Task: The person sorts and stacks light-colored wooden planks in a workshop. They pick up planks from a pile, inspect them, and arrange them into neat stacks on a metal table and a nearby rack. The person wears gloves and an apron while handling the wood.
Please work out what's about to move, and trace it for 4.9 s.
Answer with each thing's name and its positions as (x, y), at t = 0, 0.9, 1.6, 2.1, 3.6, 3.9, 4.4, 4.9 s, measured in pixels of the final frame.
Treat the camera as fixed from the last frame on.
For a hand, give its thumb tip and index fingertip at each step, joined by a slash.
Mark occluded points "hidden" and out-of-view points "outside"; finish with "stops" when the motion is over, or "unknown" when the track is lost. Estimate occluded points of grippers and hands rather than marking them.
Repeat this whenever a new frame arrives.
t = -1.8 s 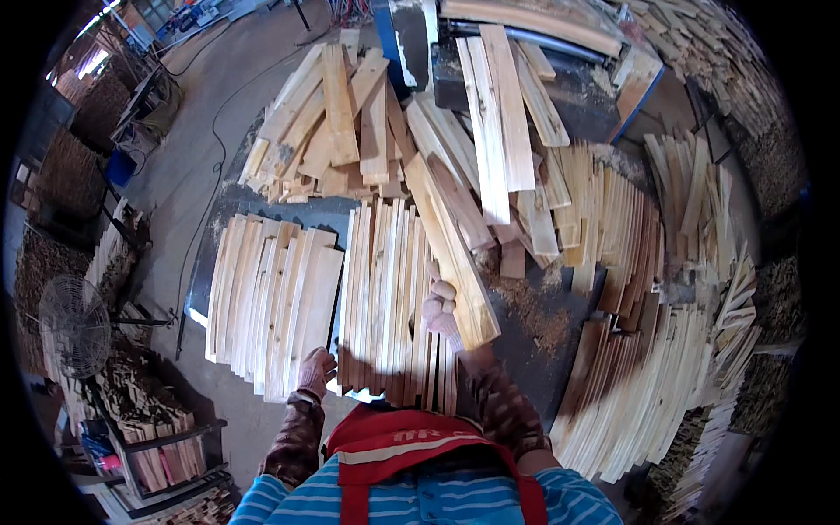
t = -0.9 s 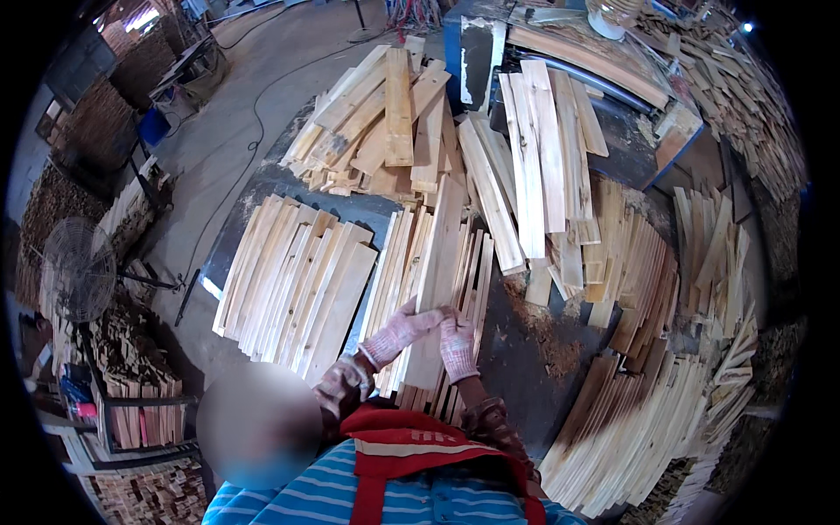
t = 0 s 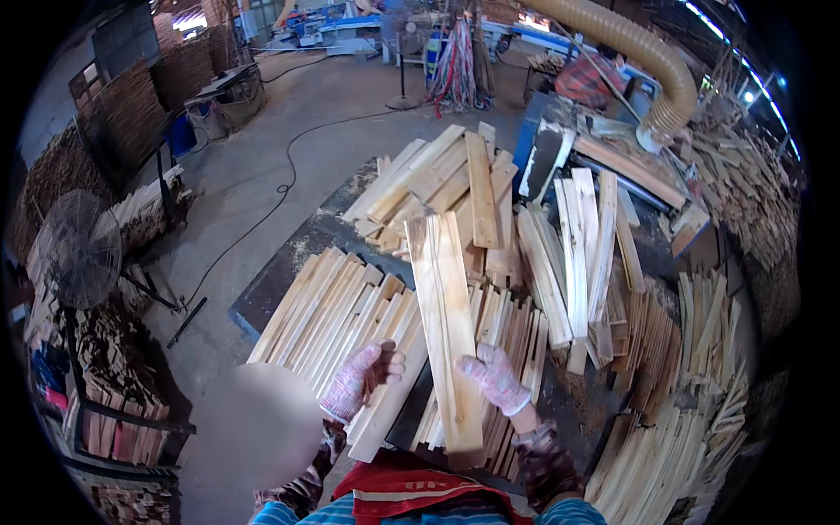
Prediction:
yellow-streaked wooden plank: (446, 331) (431, 350) (480, 194) stops
pale wide wooden plank: (392, 383) (381, 407) hidden hidden hidden hidden hidden hidden
bundle of pale planks: (335, 325) (335, 325) (363, 351) (355, 352) (302, 319) (292, 307) stops
bundle of knotty planks: (501, 361) (501, 361) (501, 361) (501, 361) (501, 361) (501, 361) (492, 373) (490, 417)
left hand: (374, 347)/(392, 345) (380, 300)/(364, 267) (282, 315)/(266, 310) (287, 312)/(289, 314) (273, 299)/(265, 291) (349, 342)/(346, 323) (424, 347)/(428, 340) (507, 319)/(504, 320)
right hand: (459, 362)/(454, 357) (449, 412)/(448, 398) (406, 383)/(432, 372) (388, 365)/(411, 364) (345, 350)/(348, 350) (495, 376)/(504, 372) (530, 393)/(532, 385) (493, 415)/(498, 412)

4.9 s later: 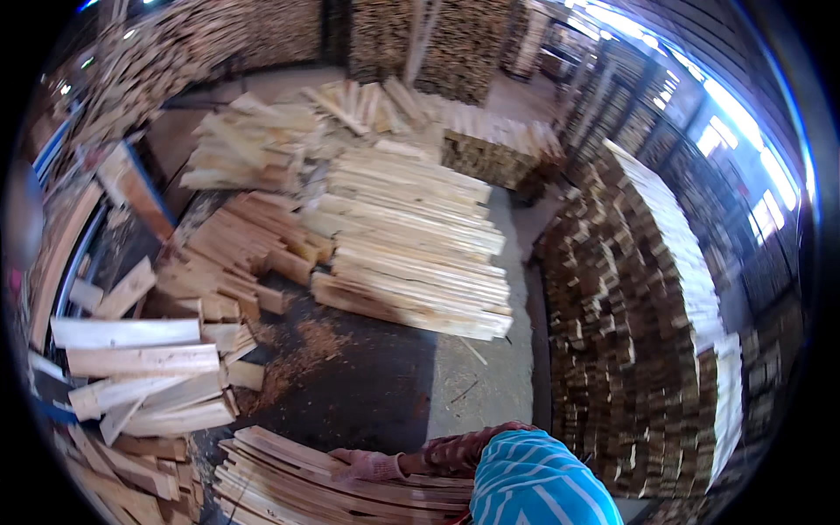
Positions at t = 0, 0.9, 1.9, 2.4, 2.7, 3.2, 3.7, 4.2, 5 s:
bundle of knotty planks: (335, 488) (407, 507) (722, 268) (716, 297) (717, 284) (712, 279) (712, 279) hidden hidden
pale dark-striped plank: hidden hidden hidden hidden hidden hidden hidden (114, 317) (112, 336)
pale wavy-grained plank: hidden hidden hidden hidden hidden hidden hidden (138, 293) (137, 311)
left hand: (217, 487)/(221, 473) (455, 400)/(452, 392) (710, 213)/(702, 220) (692, 251)/(689, 264) (680, 249)/(675, 255) (668, 256)/(663, 251) (553, 362)/(547, 357) (280, 397)/(273, 395) (176, 356)/(174, 356)
right hand: (332, 478)/(327, 457) outside/(428, 505) (744, 301)/(730, 302) (714, 296)/(722, 282) (697, 306)/(700, 288) (675, 333)/(674, 328) (679, 339)/(676, 319) (532, 360)/(511, 342) (195, 336)/(195, 322)

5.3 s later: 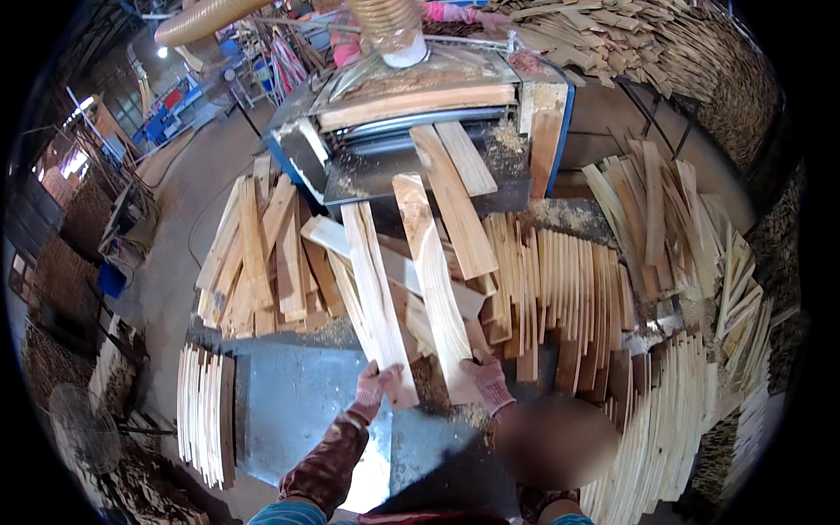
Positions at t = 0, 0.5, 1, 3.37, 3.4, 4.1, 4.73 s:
pale dark-striped plank: (378, 302) (381, 438) (371, 424) (371, 424) (371, 424) (371, 424) hidden
pale wavy-grained plank: (436, 289) (384, 346) (219, 213) (236, 239) stops
light wooden plank: (465, 157) (465, 157) (465, 157) (249, 404) (240, 406) hidden hidden
tan wooden plank: (346, 295) (346, 295) (346, 295) (345, 308) (342, 310) (299, 402) (289, 402)
left hand: (389, 372)/(393, 362) (373, 430)/(378, 414) (223, 249)/(208, 233) (263, 449)/(258, 445) (255, 448)/(250, 447) (273, 412)/(276, 396) (297, 447)/(297, 439)
right hand: (464, 362)/(465, 357) (409, 434)/(409, 431) (506, 298)/(513, 282) (390, 367)/(402, 354) (390, 363)/(400, 354) (374, 456)/(361, 455) (417, 295)/(444, 258)

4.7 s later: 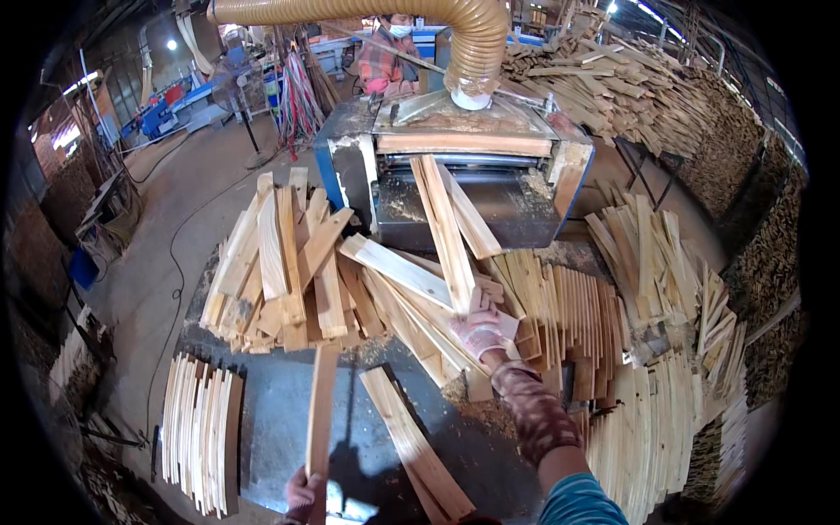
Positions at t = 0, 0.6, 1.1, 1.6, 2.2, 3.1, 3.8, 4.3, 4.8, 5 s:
tan wooden plank: (319, 427) (232, 442) hidden hidden hidden hidden hidden hidden hidden hidden
golden knotty plank: (445, 234) (457, 347) (413, 410) (382, 433) (394, 437) (415, 462) (415, 462) (415, 462) hidden hidden
pale streaked plank: (470, 213) (470, 213) (470, 213) (470, 213) (439, 375) (400, 415) (392, 409) (399, 447) stops
whitish plank with a knot: (413, 276) (413, 276) (413, 276) (413, 276) (413, 276) (413, 276) (442, 354) (450, 425) (328, 444) (273, 442)
left hand: (314, 477)/(311, 468) (227, 484)/(215, 480) (376, 458)/(375, 443) (369, 443)/(396, 441) (403, 455)/(406, 459) (417, 451)/(430, 446) (366, 429)/(409, 433) (392, 450)/(413, 455) (339, 460)/(345, 456) (287, 466)/(285, 456)
right hand: (447, 318)/(476, 284) (486, 427)/(467, 408) (420, 488)/(425, 467) (480, 307)/(508, 274) (450, 456)/(481, 416) (473, 389)/(479, 365) (461, 430)/(488, 397) (470, 451)/(465, 449) (398, 498)/(394, 488) (422, 436)/(430, 414)

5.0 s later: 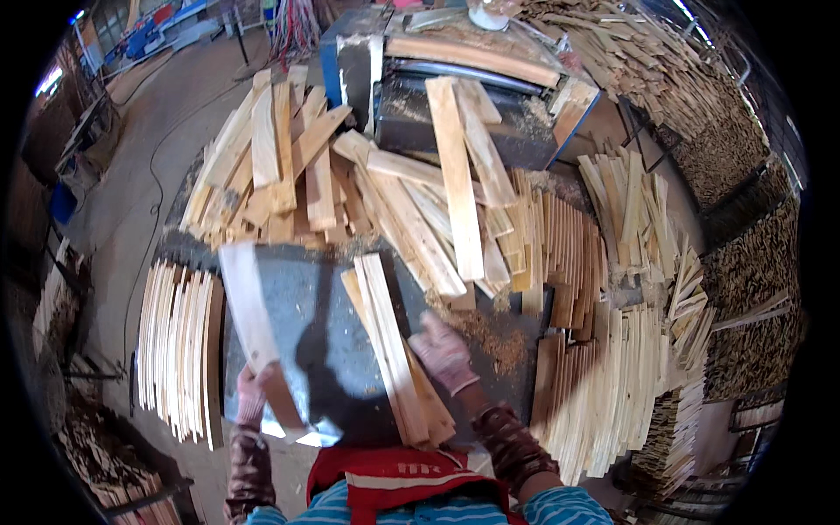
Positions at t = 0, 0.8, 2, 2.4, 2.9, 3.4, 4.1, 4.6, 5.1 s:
orange-tan wooden plank: (455, 177) (453, 232) (222, 353) (224, 343) (223, 357) stops
pale brown-patched plank: (487, 147) (487, 147) (469, 290) (393, 355) (393, 357) (393, 357) hidden hidden hidden
light brown-lined plank: hidden (493, 135) (493, 135) (493, 135) (487, 131) (433, 155) (444, 265) (414, 360) (418, 361)
light knotty plank: hidden hidden (513, 112) (513, 112) (513, 112) (513, 112) (458, 251) (422, 361) (427, 354)
pinkish-tan wooden plank: (412, 230) (412, 230) (412, 230) (412, 230) (412, 230) (401, 225) (393, 275) (358, 275) (503, 303)
left hand: (270, 366)/(269, 356) (274, 322)/(272, 300) (216, 404)/(212, 401) (244, 379)/(227, 366) (384, 322)/(354, 309) (432, 276)/(420, 273) (398, 322)/(403, 316) (377, 360)/(378, 347) (445, 411)/(449, 400)
right hand: (415, 339)/(424, 317) (449, 312)/(444, 302) (487, 354)/(482, 349) (433, 405)/(439, 404) (462, 214)/(498, 194) (468, 249)/(494, 210) (456, 366)/(465, 333) (427, 444)/(454, 411) (449, 386)/(498, 361)

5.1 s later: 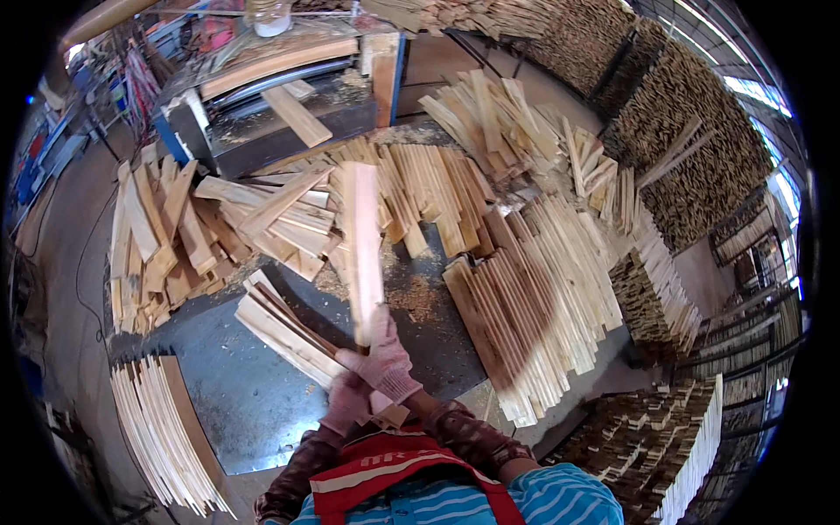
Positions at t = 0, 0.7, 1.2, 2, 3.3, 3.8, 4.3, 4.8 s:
pinkish-tan wooden plank: (364, 256) (467, 329) (470, 327) (470, 327) (470, 327) (470, 327) (470, 327) hidden
wide tan wooden plank: (297, 115) (297, 115) (300, 149) (307, 210) (314, 287) (215, 300) (220, 300) (307, 308)
light reddish-grained plank: (299, 89) (299, 89) (299, 89) (299, 89) (308, 289) (292, 315) (303, 351) (281, 334)
left hand: (373, 377)/(373, 366) (341, 328)/(335, 317) (317, 176)/(326, 173) (342, 273)/(344, 272) (323, 342)/(349, 349) (275, 386)/(287, 401) (290, 402)/(296, 404) (369, 391)/(365, 390)
right hand: (354, 352)/(389, 309) (496, 366)/(503, 360) (477, 257)/(499, 243) (439, 225)/(450, 220) (385, 339)/(372, 336) (395, 400)/(395, 357) (389, 419)/(387, 376) (346, 365)/(357, 330)

